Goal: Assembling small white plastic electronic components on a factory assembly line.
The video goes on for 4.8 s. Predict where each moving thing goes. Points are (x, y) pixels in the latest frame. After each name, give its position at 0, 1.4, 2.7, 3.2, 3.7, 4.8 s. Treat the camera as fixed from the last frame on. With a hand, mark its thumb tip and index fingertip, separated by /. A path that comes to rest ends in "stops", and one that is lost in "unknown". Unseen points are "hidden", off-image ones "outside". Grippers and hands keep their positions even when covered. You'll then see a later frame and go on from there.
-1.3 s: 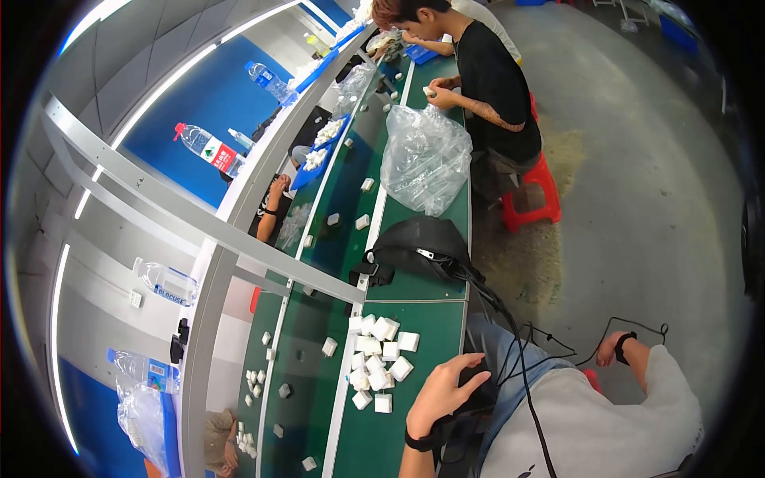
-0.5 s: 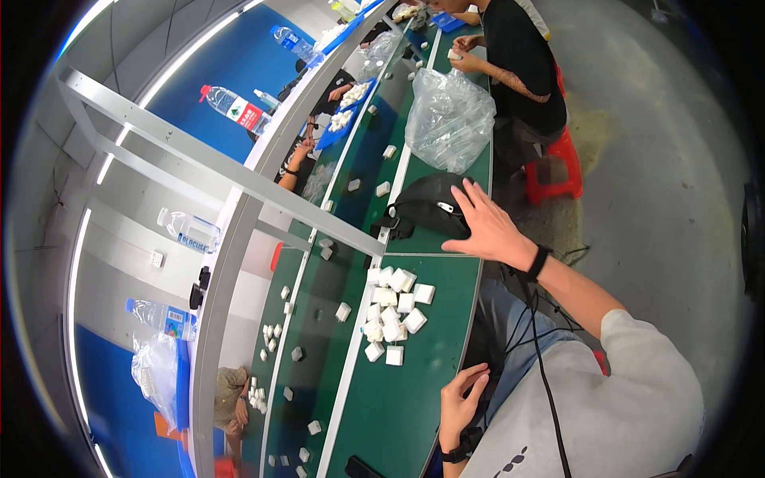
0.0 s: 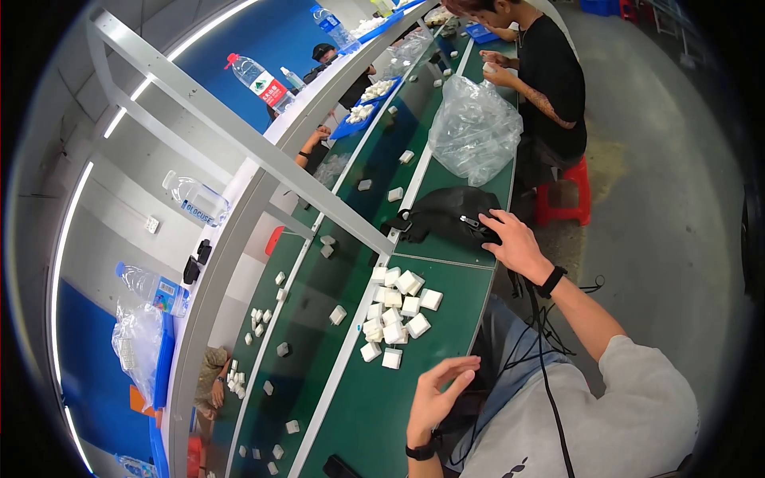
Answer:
black waist bag: (454, 216) (462, 217) (452, 214) (463, 221) (458, 221) (475, 204)
left hand: (472, 372)/(475, 359) (484, 243)/(475, 226) (448, 232)/(449, 221) (450, 226)/(449, 221) (473, 326)/(466, 314) (409, 251)/(404, 228)
right hand: (488, 247)/(485, 216) (511, 260)/(512, 266) (462, 230)/(468, 228) (501, 241)/(509, 245) (484, 259)/(506, 228) (520, 232)/(531, 225)

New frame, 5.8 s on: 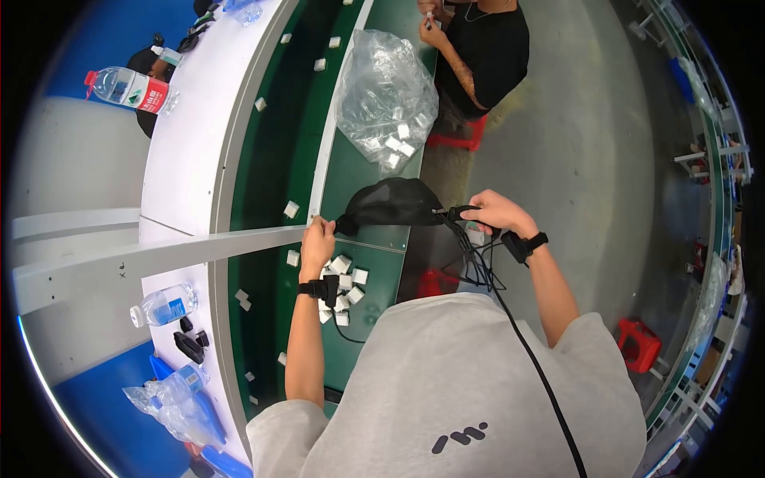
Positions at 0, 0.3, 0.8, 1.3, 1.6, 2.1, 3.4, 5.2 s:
black waist bag: (393, 203) (403, 214) (399, 233) (393, 241) (392, 237) (394, 232) (397, 231) (680, 278)
left hand: (332, 221)/(325, 228) (341, 227)/(340, 230) (352, 251)/(364, 248) (350, 289)/(355, 260) (362, 267)/(366, 254) (362, 277)/(355, 254) (367, 247)/(362, 237) (656, 286)/(660, 271)
right hand: (464, 214)/(474, 222) (452, 209)/(458, 220) (431, 216)/(427, 215) (416, 240)/(442, 244) (407, 240)/(429, 252) (421, 229)/(431, 242) (411, 237)/(415, 245) (680, 295)/(671, 308)

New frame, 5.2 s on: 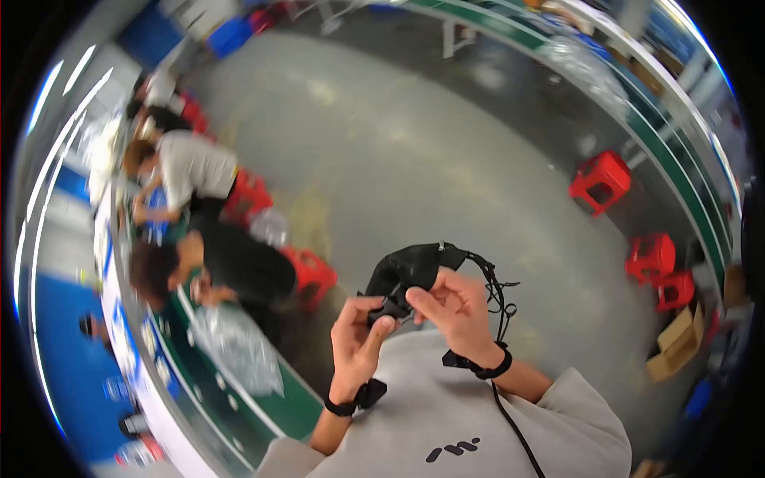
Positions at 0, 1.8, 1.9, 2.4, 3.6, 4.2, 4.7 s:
black waist bag: (406, 270) (638, 271) (646, 279) (649, 255) (605, 161) (607, 192) (606, 191)
large clear plastic bag of parts: (586, 72) (586, 72) (586, 72) (586, 72) (573, 64) (575, 37) (615, 61)
left hand: (389, 320)/(381, 304) (672, 285)/(667, 289) (677, 292)/(675, 294) (695, 254)/(685, 261) (594, 91)/(594, 93) (584, 21)/(582, 27) (628, 45)/(632, 45)
right hand: (411, 295)/(427, 306) (676, 290)/(670, 296) (675, 294)/(672, 301) (679, 257)/(678, 261) (635, 146)/(634, 156) (633, 178)/(633, 188) (632, 180)/(628, 186)

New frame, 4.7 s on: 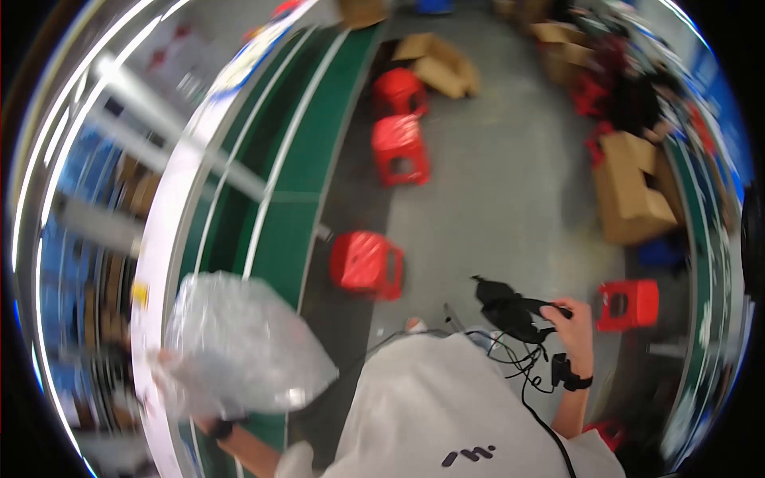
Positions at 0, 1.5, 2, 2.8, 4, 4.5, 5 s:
black waist bag: (508, 311) (687, 371) (704, 363) (691, 349) stops
large clear plastic bag of parts: (243, 347) (703, 219) (724, 220) (723, 188) (731, 227) (711, 227) (707, 225)
left hand: (181, 313)/(172, 299) (692, 160)/(695, 153) (716, 158)/(718, 150) (719, 140)/(719, 135) (718, 236)/(716, 238) (677, 185)/(667, 178) (669, 179)/(667, 182)
right hand: (545, 309)/(548, 309) (713, 383)/(710, 384) (725, 364)/(722, 364) (707, 383)/(704, 387) (711, 246)/(716, 245) stops

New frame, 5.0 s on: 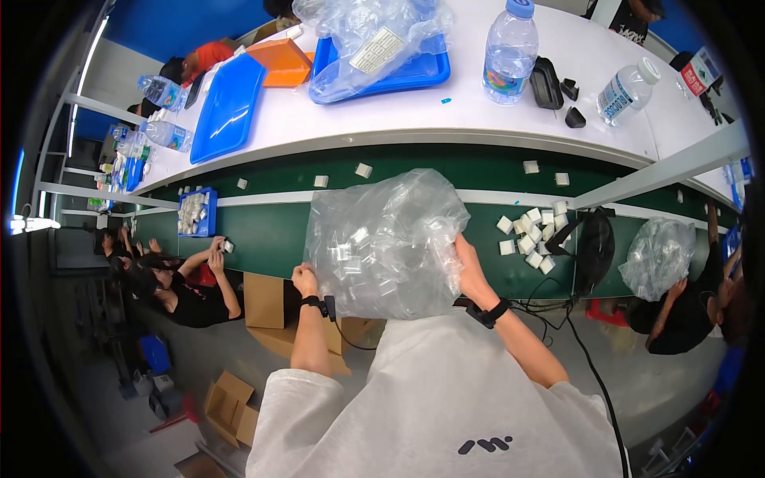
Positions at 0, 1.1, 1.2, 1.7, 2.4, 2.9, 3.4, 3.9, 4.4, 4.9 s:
large clear plastic bag of parts: (385, 245) (350, 237) (346, 242) (341, 237) (328, 240) (344, 243) (358, 243) stops
black smartphone: (389, 253) (389, 253) (389, 253) (389, 253) (404, 241) (425, 257) stops
left hand: (303, 259)/(310, 266) (380, 272)/(360, 259) (373, 269)/(353, 258) (349, 261)/(335, 252) (345, 267)/(325, 257) (387, 271)/(375, 257) (386, 262)/(367, 247) (411, 271)/(392, 250) (438, 280)/(432, 268) (436, 277)/(437, 276)
right hand: (439, 252)/(441, 229) (382, 286)/(376, 260) (393, 286)/(387, 259) (388, 267)/(405, 256) (391, 261)/(409, 258) (458, 283)/(467, 280) (500, 294)/(503, 289) (469, 340)/(473, 331) (514, 366)/(514, 359) (521, 337)/(523, 328)

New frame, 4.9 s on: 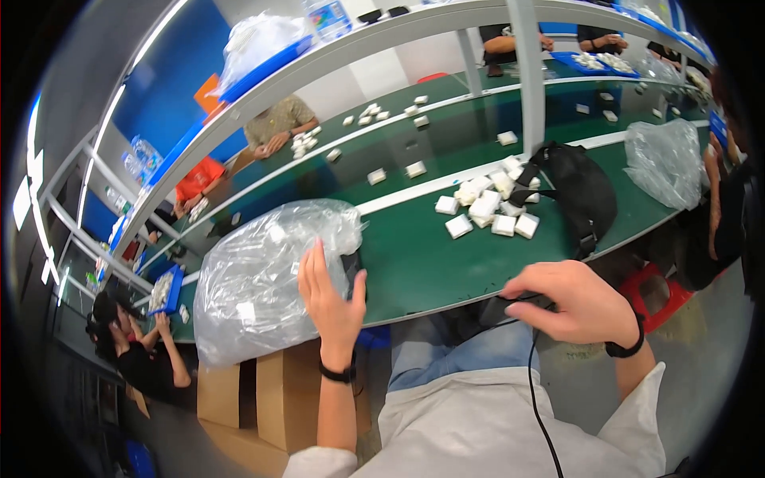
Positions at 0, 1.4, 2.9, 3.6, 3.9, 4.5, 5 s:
black smartphone: (353, 265) hidden hidden (363, 268) (370, 258) stops
left hand: (352, 272)/(335, 248) (290, 308)/(268, 293) (433, 292)/(416, 284) (383, 295)/(371, 293) (388, 282)/(374, 255) (432, 289)/(417, 290) (447, 290)/(430, 288)
right hand: (520, 309)/(517, 294) (312, 284)/(324, 274) (443, 289)/(454, 272) (479, 229)/(488, 218) (488, 198)/(494, 194) (455, 159)/(457, 159) (433, 163)/(430, 160)

